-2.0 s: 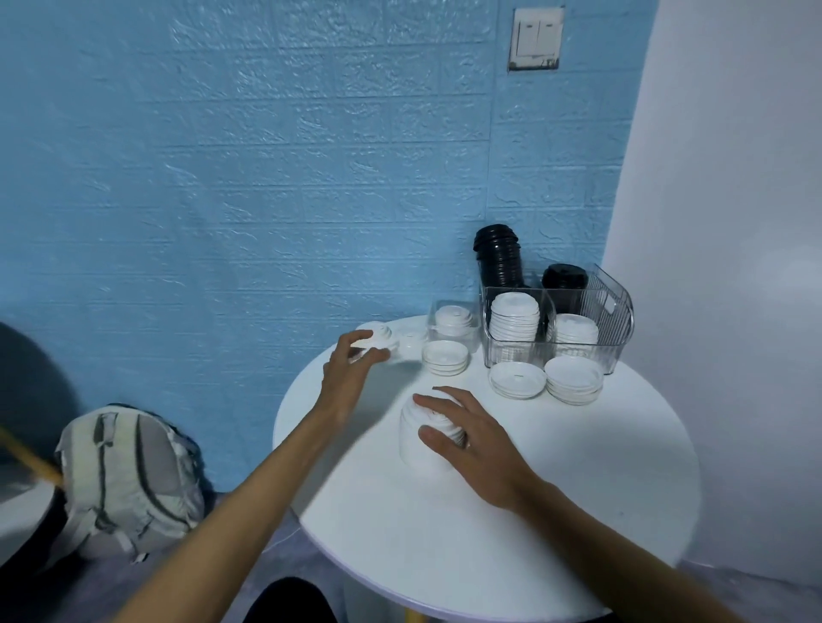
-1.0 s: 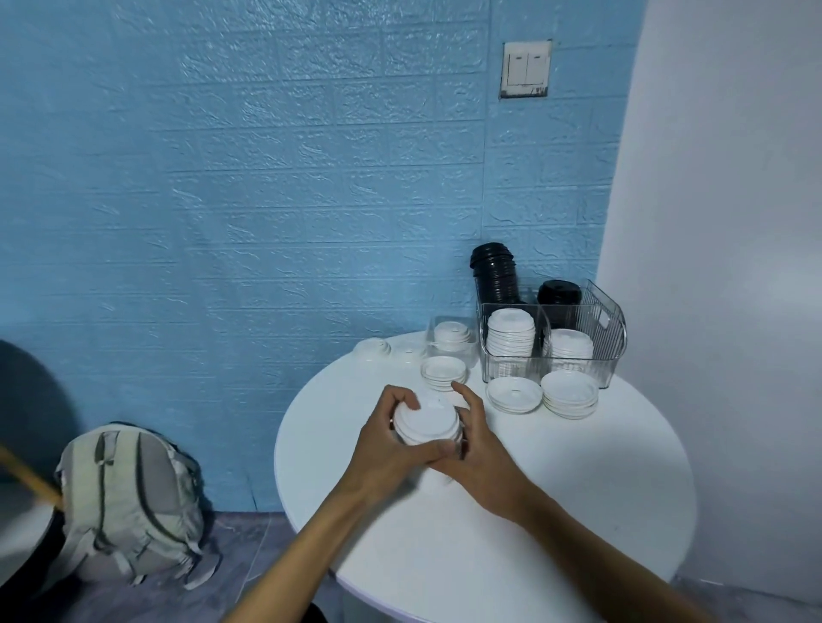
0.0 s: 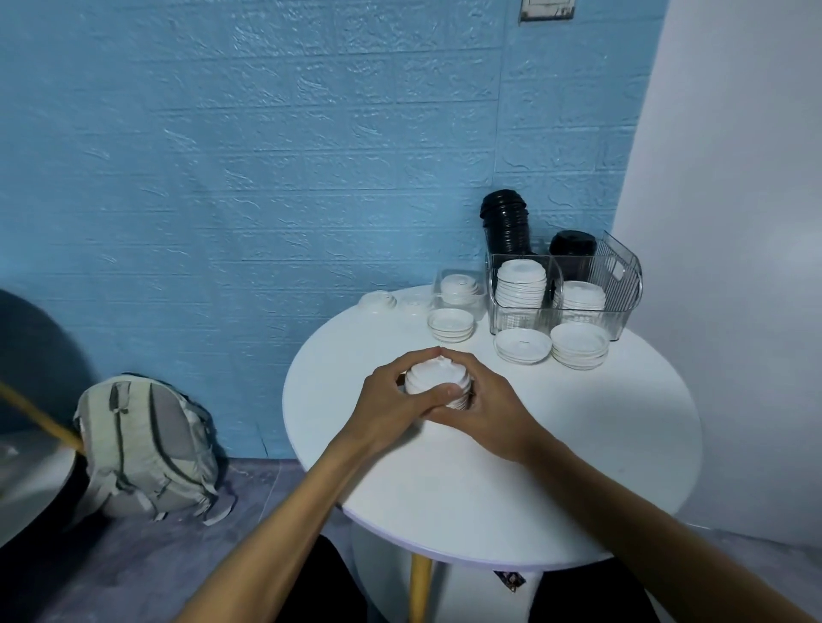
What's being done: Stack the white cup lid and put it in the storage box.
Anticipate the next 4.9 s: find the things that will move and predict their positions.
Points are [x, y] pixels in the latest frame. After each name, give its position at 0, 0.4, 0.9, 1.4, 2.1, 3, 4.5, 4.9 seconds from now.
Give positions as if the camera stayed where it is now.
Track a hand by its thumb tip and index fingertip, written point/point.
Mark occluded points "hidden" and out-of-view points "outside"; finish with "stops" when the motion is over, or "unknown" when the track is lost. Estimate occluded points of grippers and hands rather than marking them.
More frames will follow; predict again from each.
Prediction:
white cup lid: [376, 302] [376, 302] [376, 302] [385, 294] [395, 285] [422, 298] [438, 357] [437, 367]
left hand: [455, 391]/[444, 354] [423, 357]/[425, 338] [402, 305]/[358, 283] [399, 302]/[391, 290] [411, 296]/[400, 279] [436, 311]/[431, 298] [455, 378]/[448, 339] [458, 391]/[451, 353]
right hand: [424, 412]/[439, 356] [417, 410]/[440, 353] [416, 410]/[442, 348] [414, 413]/[435, 352] [415, 410]/[437, 350] [415, 411]/[438, 351] [419, 409]/[444, 344] [420, 410]/[445, 339]

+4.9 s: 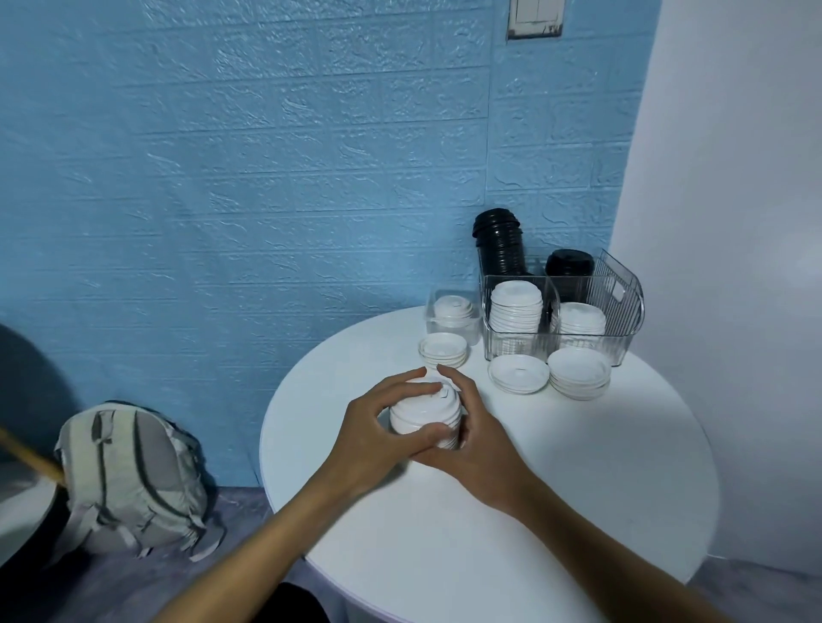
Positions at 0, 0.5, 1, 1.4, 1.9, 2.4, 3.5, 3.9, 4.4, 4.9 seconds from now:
short stack of white cup lids: [443, 348] [443, 348] [443, 348] [443, 348] [443, 348] [443, 348] [429, 359] [442, 356] [461, 341] [421, 367]
left hand: [447, 431]/[439, 388] [419, 396]/[427, 377] [423, 404]/[429, 385] [415, 394]/[427, 389] [405, 394]/[424, 376] [419, 391]/[425, 384] [446, 416]/[429, 380] [444, 415]/[426, 383] [444, 412]/[401, 358] [439, 411]/[389, 349]
right hand: [406, 452]/[434, 371] [415, 431]/[428, 381] [440, 394]/[429, 384] [440, 387]/[432, 385] [447, 386]/[428, 386] [445, 362]/[424, 366] [416, 382]/[424, 360] [429, 374]/[437, 347] [461, 341]/[474, 307] [430, 348]/[419, 344]

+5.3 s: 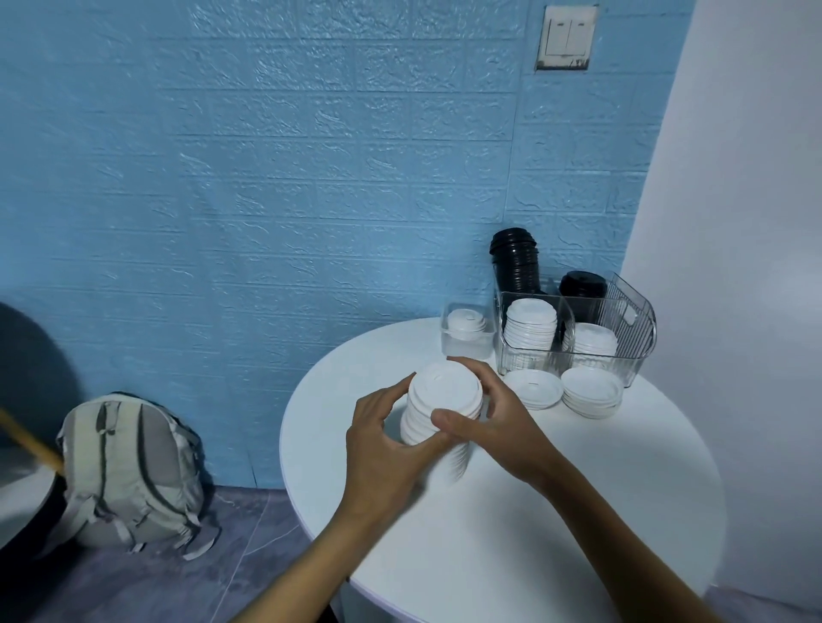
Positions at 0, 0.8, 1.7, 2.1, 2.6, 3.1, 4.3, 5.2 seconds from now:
short stack of white cup lids: [446, 392] [434, 404] [440, 406] [445, 409] [451, 418] [451, 418] hidden hidden
white cup lid: [533, 387] [533, 387] [533, 387] [533, 387] [533, 387] [518, 391] [457, 403] [464, 412]
left hand: [461, 434]/[419, 375] [438, 407]/[418, 382] [421, 391]/[434, 386] [421, 399]/[438, 390] [426, 398]/[440, 390] [429, 400]/[445, 391] [433, 398]/[438, 385] [446, 399]/[464, 388]
right hand: [434, 419]/[447, 364] [431, 415]/[429, 399] [452, 397]/[428, 387] [453, 401]/[440, 385] [499, 383]/[506, 361] [515, 400]/[512, 383] [462, 383]/[463, 391] [478, 398]/[455, 390]

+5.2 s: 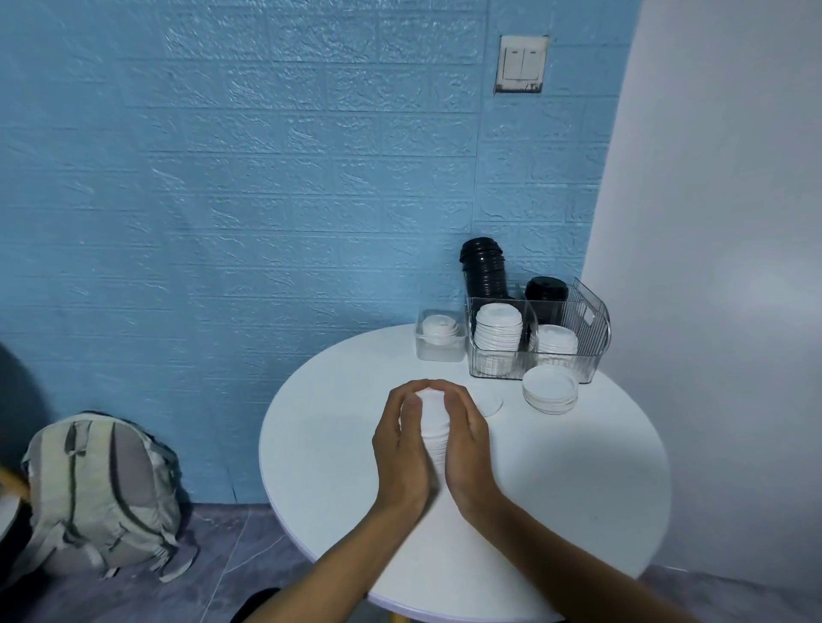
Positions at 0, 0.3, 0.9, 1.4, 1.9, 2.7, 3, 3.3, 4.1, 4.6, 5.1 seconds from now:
white cup lid: [484, 399] [484, 399] [475, 396] [465, 383] [441, 389] [441, 402] [439, 407] [438, 408] [443, 408] stops
left hand: [416, 398]/[433, 387] [416, 401]/[433, 393] [418, 397]/[433, 387] [420, 396]/[433, 388] [416, 387]/[432, 391] [427, 394]/[436, 383] [425, 401]/[436, 389] [418, 402]/[434, 392] [433, 398]/[440, 389] [444, 400]/[444, 387] [444, 400]/[445, 386]
right hand: [447, 396]/[426, 390] [448, 400]/[425, 394] [471, 385]/[469, 373] [463, 394]/[469, 391] [446, 377]/[446, 373] [449, 386]/[429, 387] [453, 395]/[433, 385] [453, 399]/[434, 392] [441, 400]/[435, 386] [529, 384]/[562, 365] [525, 387]/[566, 360]

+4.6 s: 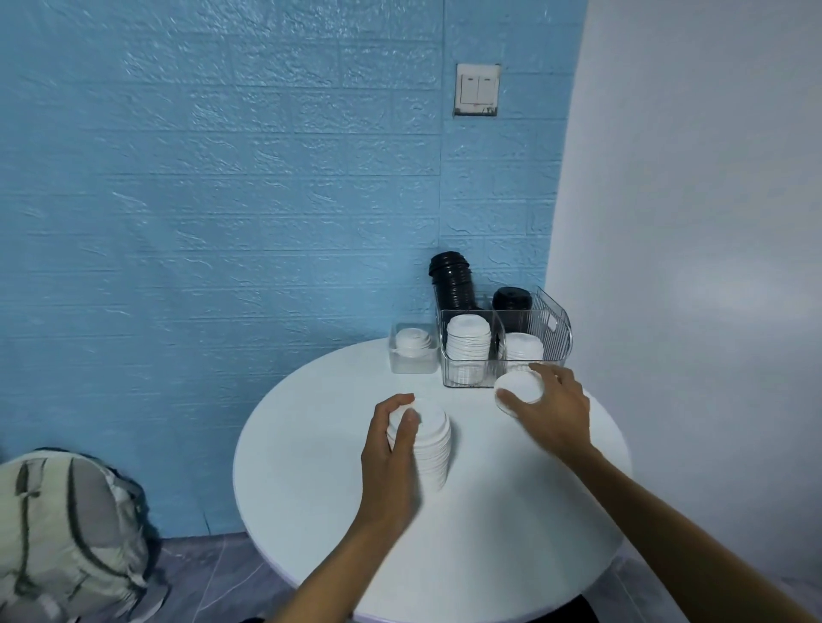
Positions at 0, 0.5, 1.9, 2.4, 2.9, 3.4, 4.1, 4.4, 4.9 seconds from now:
white cup lid: [518, 387] [515, 381] [424, 408] [421, 415] [418, 418] [419, 420] [426, 418] stops
few nested white cup lids: hidden hidden hidden [509, 399] [509, 399] [509, 399] [506, 394] [504, 391] [476, 381]
right hand: [499, 391]/[530, 372] [496, 395]/[533, 366] [419, 446]/[420, 373] [422, 406]/[413, 389] [432, 407]/[412, 400] [434, 410]/[412, 403] [485, 395]/[514, 379] [482, 401]/[513, 373] [457, 416]/[472, 341]

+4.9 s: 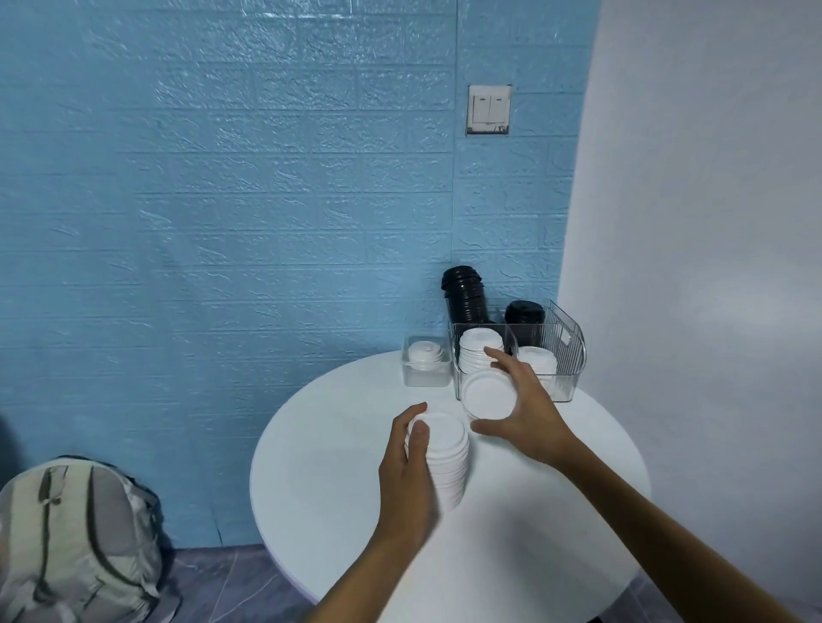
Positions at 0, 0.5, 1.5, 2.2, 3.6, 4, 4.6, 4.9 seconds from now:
few nested white cup lids: [489, 396] [470, 398] [455, 409] [436, 426] [440, 433] [438, 435] [444, 431] [444, 431]
left hand: [422, 421]/[431, 409] [420, 423]/[431, 406] [428, 421]/[425, 402] [413, 415]/[427, 408] [435, 429]/[434, 409] [433, 436]/[435, 416] [430, 427]/[432, 407] [433, 424]/[435, 405]
right hand: [470, 430]/[485, 355] [460, 445]/[442, 348] [446, 455]/[438, 386] [411, 458]/[407, 400] [442, 432]/[439, 413] [445, 432]/[440, 413] [473, 406]/[458, 400] [500, 411]/[524, 393]

